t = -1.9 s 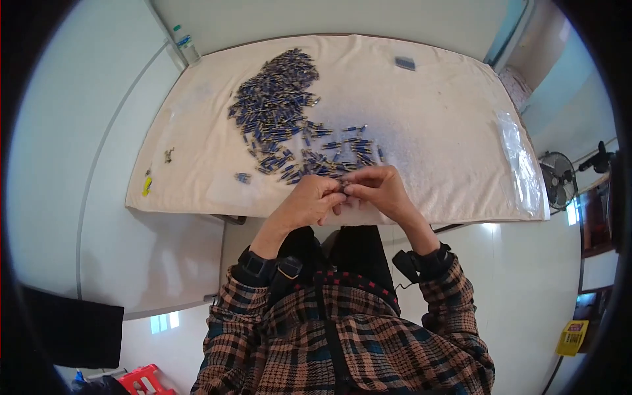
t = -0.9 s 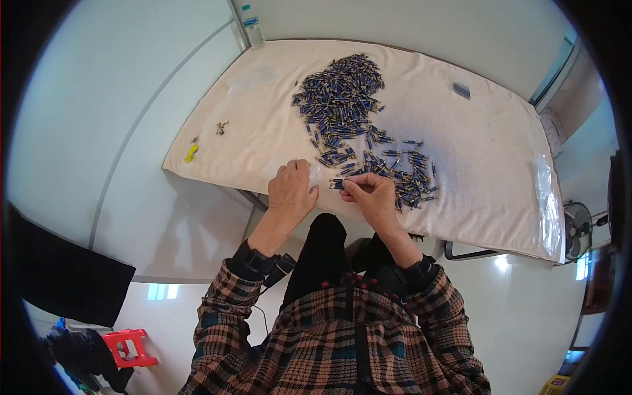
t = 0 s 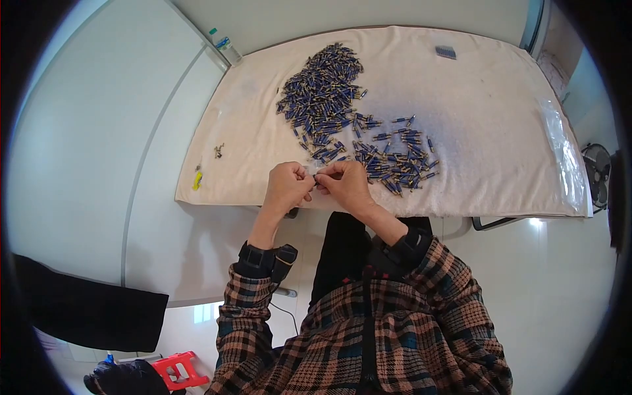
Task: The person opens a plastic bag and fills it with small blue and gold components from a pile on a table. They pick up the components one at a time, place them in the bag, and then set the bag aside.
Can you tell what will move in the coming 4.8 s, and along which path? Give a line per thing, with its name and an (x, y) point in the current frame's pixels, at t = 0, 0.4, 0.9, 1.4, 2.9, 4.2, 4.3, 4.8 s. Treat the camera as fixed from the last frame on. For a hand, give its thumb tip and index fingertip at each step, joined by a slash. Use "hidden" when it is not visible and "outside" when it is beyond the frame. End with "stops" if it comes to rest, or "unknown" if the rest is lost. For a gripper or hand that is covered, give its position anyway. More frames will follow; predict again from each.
left hand: (310, 180)/(308, 183) (309, 179)/(309, 181) (279, 180)/(281, 170) (290, 170)/(294, 161) (287, 169)/(288, 159) (398, 146)/(400, 144) (399, 146)/(400, 146) (392, 143)/(393, 146)
right hand: (318, 176)/(319, 177) (315, 184)/(316, 182) (314, 188)/(315, 180) (311, 183)/(314, 176) (401, 168)/(396, 146) (407, 155)/(404, 149) (405, 157)/(403, 150) (409, 152)/(407, 144)

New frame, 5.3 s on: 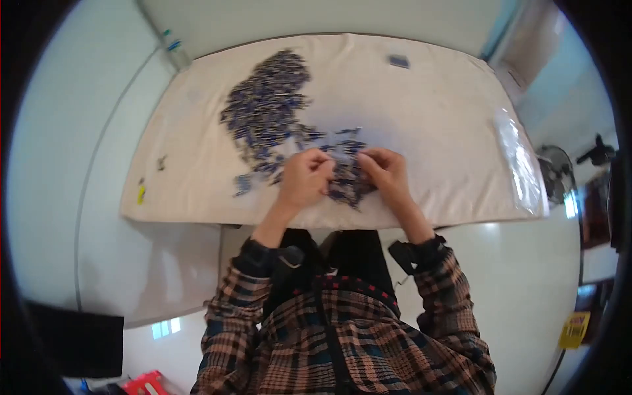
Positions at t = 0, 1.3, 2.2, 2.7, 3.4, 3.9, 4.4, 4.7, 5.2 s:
small bunch of blue and gold components: hidden (345, 170) (297, 208) (279, 215) (271, 193) (257, 194) (255, 197) hidden hidden
left hand: (332, 163)/(332, 168) (335, 169)/(333, 174) (286, 209)/(289, 211) (246, 216)/(257, 216) (257, 195)/(240, 198) (246, 197)/(241, 198) (247, 198)/(243, 198) (247, 199)/(243, 199) (243, 204)/(238, 205)
right hand: (359, 157)/(357, 157) (349, 170)/(348, 167) (306, 203)/(303, 199) (289, 211)/(287, 211) (277, 189)/(278, 190) (262, 190)/(263, 192) (257, 195)/(259, 196) (255, 198)/(255, 195) (252, 202)/(252, 195)

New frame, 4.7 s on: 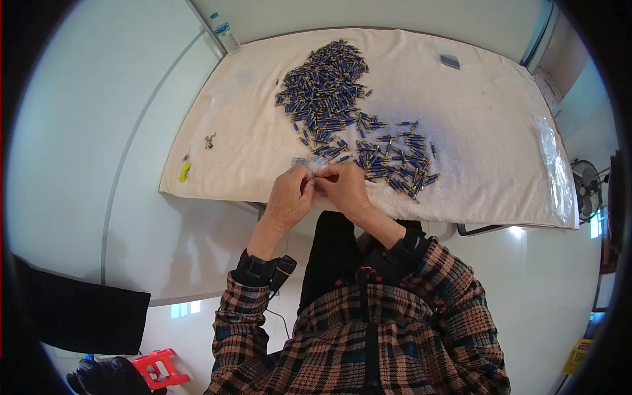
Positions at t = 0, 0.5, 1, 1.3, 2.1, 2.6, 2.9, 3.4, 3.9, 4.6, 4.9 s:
clear plastic zip bag: (312, 167) (305, 171) (302, 171) (301, 171) (299, 172) (302, 167) (302, 165) (303, 166) (301, 168) stops
single blue and gold component: hidden hidden hidden hidden hidden (430, 179) (430, 179) (426, 181) (350, 176) (299, 178) hidden
left hand: (311, 180)/(307, 180) (305, 186)/(300, 186) (303, 186)/(300, 185) (303, 188)/(300, 185) (301, 189)/(298, 187) (302, 184)/(300, 179) (302, 183)/(300, 178) (300, 182)/(299, 178) (299, 180)/(296, 178) (299, 181)/(294, 181) (300, 183)/(295, 183)
right hand: (316, 181)/(317, 178) (314, 184)/(315, 177) (310, 182)/(315, 176) (309, 182)/(316, 173) (307, 178)/(312, 168) (327, 183)/(326, 163) (439, 178)/(434, 170) (428, 182)/(424, 175) (357, 180)/(354, 174) (305, 183)/(302, 168) (317, 183)/(314, 167)

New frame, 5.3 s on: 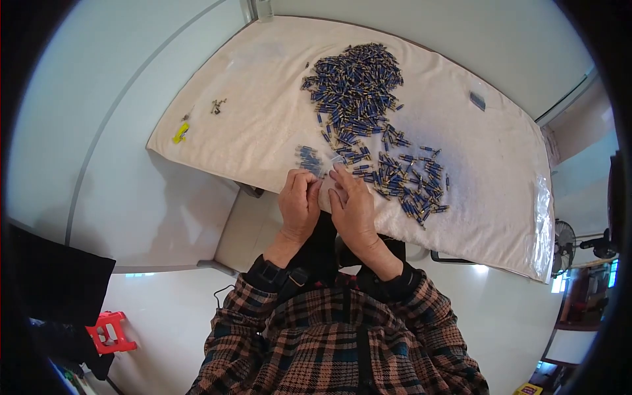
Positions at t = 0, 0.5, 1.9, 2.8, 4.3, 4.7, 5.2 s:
clear plastic zip bag: (318, 164) (317, 164) (313, 164) (314, 162) (301, 165) (297, 164) (293, 163)
left hand: (318, 181)/(314, 180) (319, 185)/(315, 181) (294, 169)/(303, 160) (293, 172)/(299, 156) (267, 170)/(270, 153) (265, 174)/(266, 156) (265, 178)/(270, 160)
right hand: (335, 191)/(337, 165) (332, 191)/(334, 164) (318, 183)/(326, 145) (322, 185)/(337, 155) (314, 167)/(314, 156) (312, 167)/(310, 158) (310, 167)/(302, 162)

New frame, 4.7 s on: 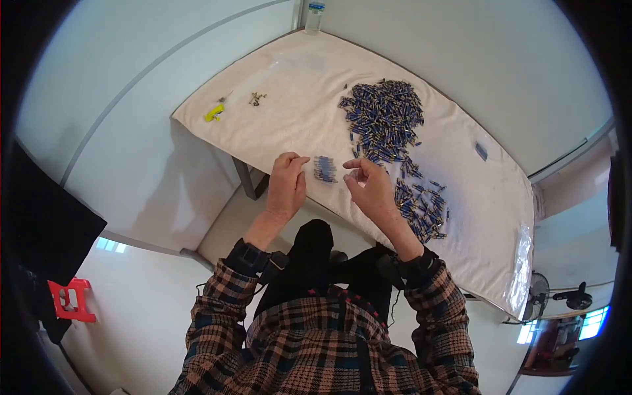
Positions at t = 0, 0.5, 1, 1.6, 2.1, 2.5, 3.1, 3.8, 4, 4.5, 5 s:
clear plastic zip bag: (333, 171) (329, 169) (330, 166) (343, 202) (358, 208) (377, 206) (435, 195) (448, 206) (445, 208) (443, 206) (495, 189)
left hand: (299, 173)/(306, 157) (298, 176)/(308, 161) (292, 181)/(295, 167) (301, 206)/(321, 199) (344, 244)/(352, 226) (374, 245)/(379, 226) (437, 231)/(438, 214) (442, 219)/(447, 216) (441, 221)/(446, 215) (428, 221)/(431, 215) (345, 183)/(345, 180)
right hand: (346, 177)/(346, 168) (343, 176)/(337, 170) (345, 170)/(339, 166) (358, 205)/(347, 203) (395, 215)/(381, 212) (419, 207)/(418, 189) (485, 203)/(488, 185) (471, 212)/(455, 201) (470, 211)/(455, 199) (467, 209)/(450, 200) (507, 183)/(497, 176)

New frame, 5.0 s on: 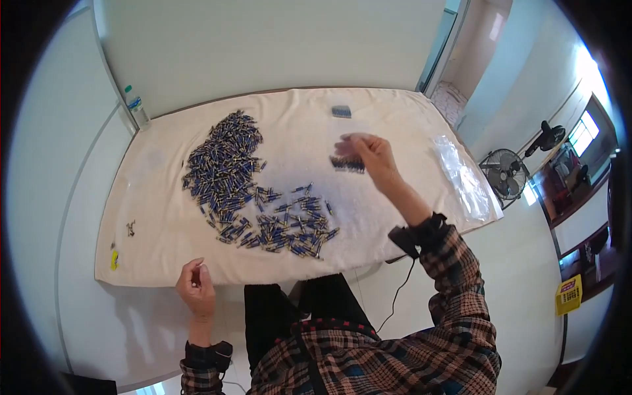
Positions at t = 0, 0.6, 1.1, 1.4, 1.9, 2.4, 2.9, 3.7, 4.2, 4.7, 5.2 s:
clear plastic zip bag: (350, 151) (343, 107) stops
loose heap of blue and gold components: (286, 227) (286, 227) (286, 227) (286, 227) (286, 227) (273, 232) (268, 226) (287, 228) (288, 221) (302, 224) (295, 221)
left hand: (201, 266)/(202, 262) (203, 254)/(203, 254) (202, 254)/(203, 253) (202, 255)/(203, 251) (202, 257)/(201, 251) (202, 257)/(201, 253) (201, 258)/(200, 253) (261, 240)/(257, 225) (270, 210)/(269, 190) (291, 246)/(305, 228) (293, 244)/(301, 231)
right hand: (353, 137)/(339, 139) (348, 94)/(342, 97) (348, 98)/(349, 95) (332, 144)/(326, 138) (292, 205)/(287, 186) (248, 222)/(237, 201) (237, 220)/(231, 208) (294, 231)/(280, 225) (309, 222)/(302, 203) (336, 199)/(329, 193) (321, 250)/(313, 236)

